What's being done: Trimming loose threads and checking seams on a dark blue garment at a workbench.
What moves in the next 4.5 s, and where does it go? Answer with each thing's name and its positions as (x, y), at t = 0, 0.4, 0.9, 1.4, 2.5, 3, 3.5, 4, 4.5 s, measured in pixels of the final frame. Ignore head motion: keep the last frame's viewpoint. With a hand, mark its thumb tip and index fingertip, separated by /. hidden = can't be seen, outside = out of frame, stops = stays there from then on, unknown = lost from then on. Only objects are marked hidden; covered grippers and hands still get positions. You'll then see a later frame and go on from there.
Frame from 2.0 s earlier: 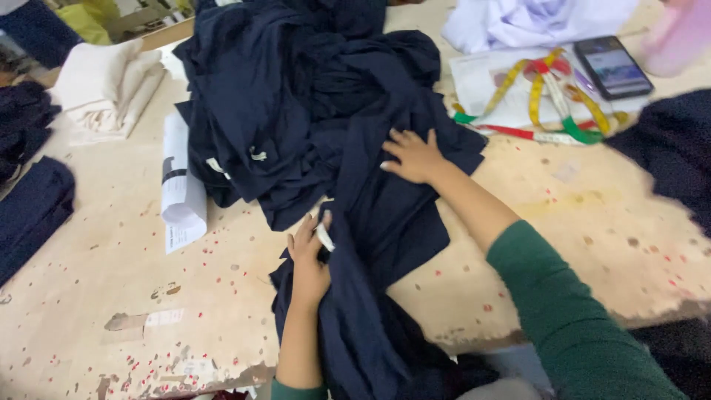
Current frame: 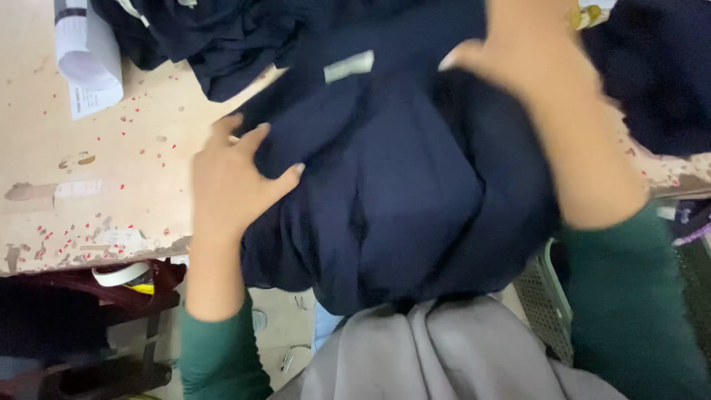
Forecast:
navy collared shirt: (400, 178) (399, 210) (391, 218) (393, 198) (385, 142) (400, 213) (393, 216) (405, 201) (406, 197)
left hand: (292, 170)/(264, 119) (278, 221)/(291, 209) (257, 200)/(237, 210) (262, 147)/(242, 141) (154, 112)/(159, 119) (238, 178)/(249, 181) (236, 176)/(241, 180) stops

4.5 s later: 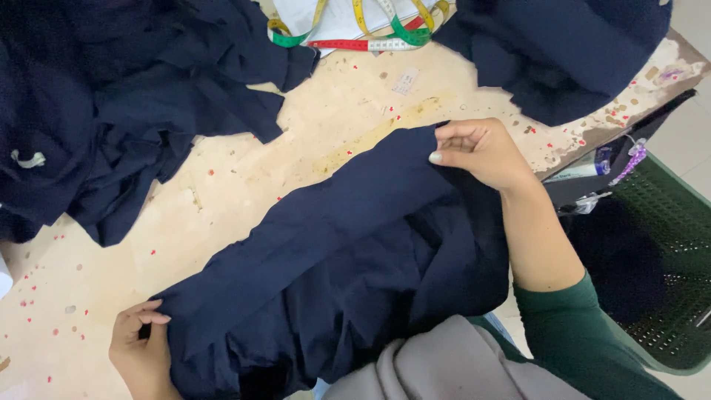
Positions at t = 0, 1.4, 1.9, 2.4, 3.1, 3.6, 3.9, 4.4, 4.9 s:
navy collared shirt: (339, 267) (347, 266) (326, 280) (362, 254) (354, 262) (322, 259) (318, 259) (317, 255) (306, 255)
left hand: (159, 317)/(166, 322) (104, 348)/(99, 343) (142, 340)/(154, 333) (205, 321)/(161, 325) (238, 217)/(228, 200) (254, 242)/(253, 234) (257, 243)/(254, 237) (261, 244)/(256, 236) (249, 247)/(250, 239)
right hand: (435, 161)/(434, 141) (450, 131)/(460, 135) unknown

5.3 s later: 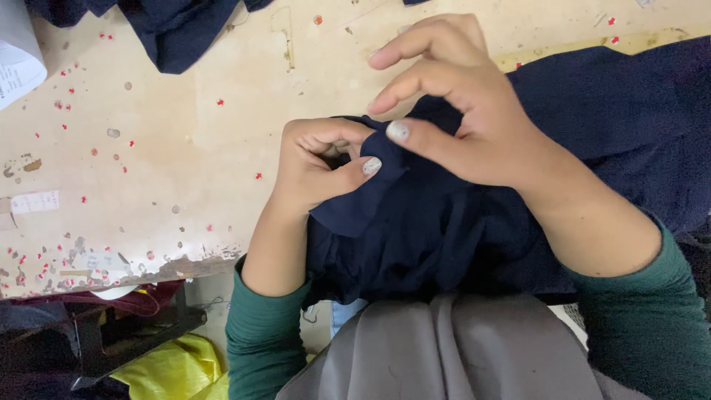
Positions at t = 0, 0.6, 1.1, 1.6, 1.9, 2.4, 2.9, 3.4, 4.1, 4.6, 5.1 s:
navy collared shirt: (478, 211) (448, 214) (440, 214) (441, 217) (444, 212) (486, 226) (439, 180) (465, 170) (438, 176) (441, 188) (461, 219)
left hand: (379, 160)/(380, 151) (362, 149)/(367, 168) (364, 164)/(369, 165) (370, 165)/(378, 162) (364, 162)/(377, 158) (348, 123)/(351, 111) (210, 59)/(217, 48) (331, 56)/(283, 8) (343, 111)/(317, 9) (317, 94)/outside (320, 60)/outside
right hand: (387, 124)/(373, 113) (375, 140)/(378, 150) (376, 143)/(381, 148) (383, 132)/(382, 146) (395, 119)/(392, 127) (383, 158)/(388, 127) outside outside outside outside unknown

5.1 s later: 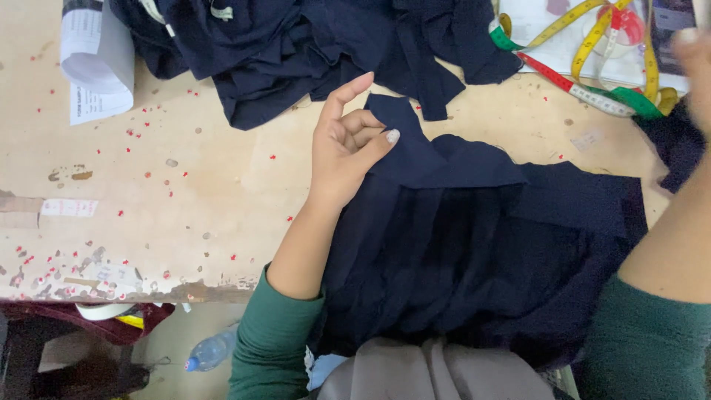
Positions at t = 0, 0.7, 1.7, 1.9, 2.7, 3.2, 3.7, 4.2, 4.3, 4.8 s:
navy collared shirt: (472, 250) (483, 242) (493, 232) (503, 242) (514, 243) stops
orange-handled thread snips: hidden (482, 167) (529, 144) (467, 181) (479, 165) (512, 165) (508, 182) (523, 181) (505, 176) (510, 178)
left hand: (392, 132)/(368, 79) (423, 154)/(407, 106) (433, 162)/(415, 112) (421, 155)/(443, 149) (442, 153)/(424, 149) (453, 166)/(459, 158) (450, 167)/(439, 190) (445, 163)/(432, 188) stops

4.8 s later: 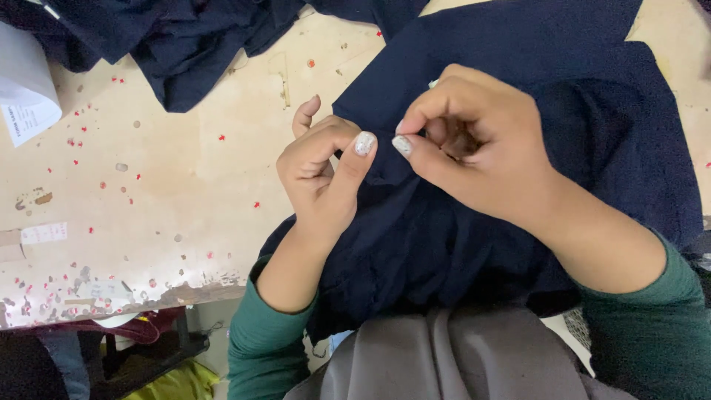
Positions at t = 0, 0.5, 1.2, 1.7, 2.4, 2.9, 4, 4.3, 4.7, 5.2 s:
navy collared shirt: (467, 228) (444, 217) (435, 222) (435, 221) (442, 220) (450, 221) (448, 220) (448, 220) (453, 225) (461, 226)
orange-handled thread snips: (461, 138) (496, 123) (443, 122) (461, 145) (441, 136) (433, 149) (432, 151) (446, 152) (436, 155) (462, 146)
left hand: (370, 136)/(364, 168) (336, 131)/(330, 171) (347, 147)/(378, 158) (364, 153)/(384, 168) (331, 140)/(356, 133) (344, 149)/(369, 146) (351, 154)/(374, 160) (351, 155)/(372, 164) (364, 157)/(382, 164) (376, 153)/(399, 157)
right hand: (400, 138)/(407, 134) (457, 126)/(455, 134) (384, 145)/(418, 129) (394, 142)/(402, 148) (405, 144)/(422, 112) (396, 154)/(407, 129) (402, 152)/(413, 134) (409, 153)/(426, 132) (408, 154)/(417, 132) (401, 176)/(420, 123)

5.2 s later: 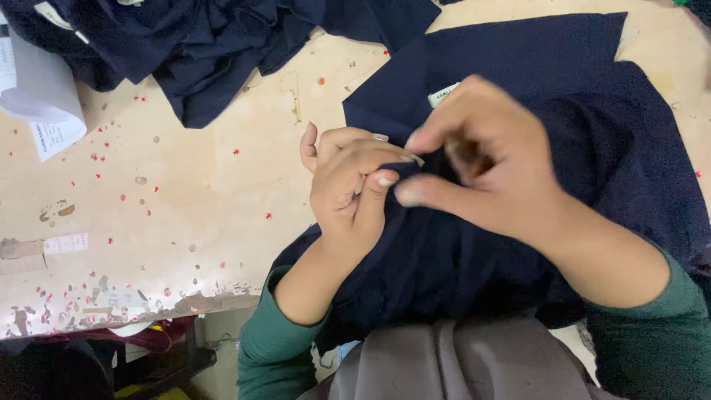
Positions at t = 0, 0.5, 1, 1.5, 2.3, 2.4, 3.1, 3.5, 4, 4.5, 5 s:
orange-handled thread snips: (467, 158) (502, 122) (495, 125) (493, 130) (470, 145) (458, 164) (459, 161) (467, 163) (477, 152) (484, 154) (488, 154)
left hand: (385, 164)/(407, 169) (376, 158)/(399, 181) (386, 162)/(401, 177) (385, 162)/(404, 177) (366, 158)/(395, 159) (384, 164)/(399, 168) (378, 163)/(386, 185) (376, 164)/(383, 187) (405, 189)/(352, 149) (385, 160)/(392, 159) (385, 162)/(393, 158)
right hand: (409, 186)/(427, 136) (452, 118)/(426, 123) (452, 121)/(437, 148) (451, 130)/(444, 138) (435, 164)/(441, 145) (409, 179)/(415, 154) (413, 174)/(413, 180) (423, 180)/(413, 176) (416, 164)/(434, 156) (430, 162)/(442, 170) (435, 155)/(435, 172)

